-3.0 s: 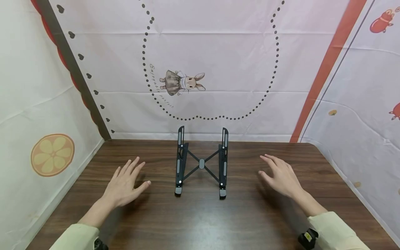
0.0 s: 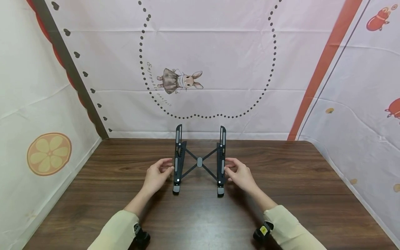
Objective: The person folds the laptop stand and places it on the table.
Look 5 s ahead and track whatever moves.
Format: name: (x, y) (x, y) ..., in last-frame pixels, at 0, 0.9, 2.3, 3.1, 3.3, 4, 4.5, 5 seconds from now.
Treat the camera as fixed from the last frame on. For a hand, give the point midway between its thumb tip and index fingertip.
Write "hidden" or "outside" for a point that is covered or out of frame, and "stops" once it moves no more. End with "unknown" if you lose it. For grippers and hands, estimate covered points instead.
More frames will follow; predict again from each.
left hand: (169, 164) (172, 165) (178, 167) (178, 167) (179, 167) (181, 167) stops

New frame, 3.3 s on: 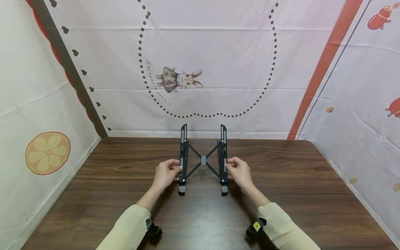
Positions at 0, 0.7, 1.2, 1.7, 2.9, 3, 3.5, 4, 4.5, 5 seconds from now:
black folding laptop stand: (204, 160) (203, 158) (203, 157) (203, 156) (204, 155) (204, 155) stops
left hand: (179, 166) (180, 166) (182, 166) (183, 166) (188, 166) (189, 166) (191, 166) (193, 166) (196, 166) (199, 166)
right hand: (223, 165) (221, 164) (219, 164) (218, 164) (214, 165) (213, 164) (212, 164) stops

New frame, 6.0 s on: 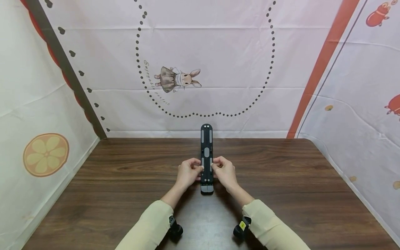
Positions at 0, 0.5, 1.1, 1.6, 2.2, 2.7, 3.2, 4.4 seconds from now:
left hand: (200, 166) (200, 166) (199, 166) (200, 171) (202, 183) (205, 186) (205, 186) (196, 185)

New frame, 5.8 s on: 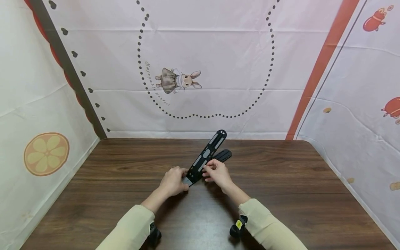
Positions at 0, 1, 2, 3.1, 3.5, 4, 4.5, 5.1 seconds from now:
left hand: (185, 179) (183, 177) (183, 178) (183, 177) (184, 178) (181, 180) (180, 178) (178, 174)
right hand: (202, 167) (211, 163) (225, 140) (221, 136) (221, 136) (221, 136) (221, 137) (222, 140)

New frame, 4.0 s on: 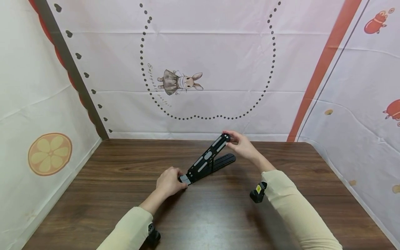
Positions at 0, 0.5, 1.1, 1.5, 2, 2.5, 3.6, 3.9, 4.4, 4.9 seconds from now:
left hand: (182, 181) (181, 178) (179, 175) (178, 172) (176, 168) (175, 166) (187, 165) (187, 165) (187, 163) (187, 160)
right hand: (222, 138) (223, 139) (224, 141) (224, 144) (223, 147) stops

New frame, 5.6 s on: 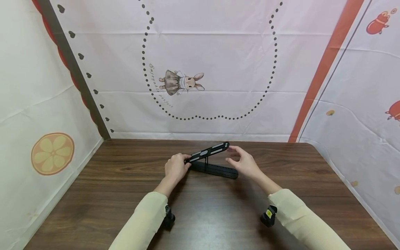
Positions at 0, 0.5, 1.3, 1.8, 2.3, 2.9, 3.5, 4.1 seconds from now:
left hand: (188, 160) (188, 160) (188, 160) (189, 159) (191, 158) (194, 157) stops
right hand: (225, 153) (229, 166) (231, 174) (231, 178) (232, 183) (232, 186) (228, 191) (225, 194)

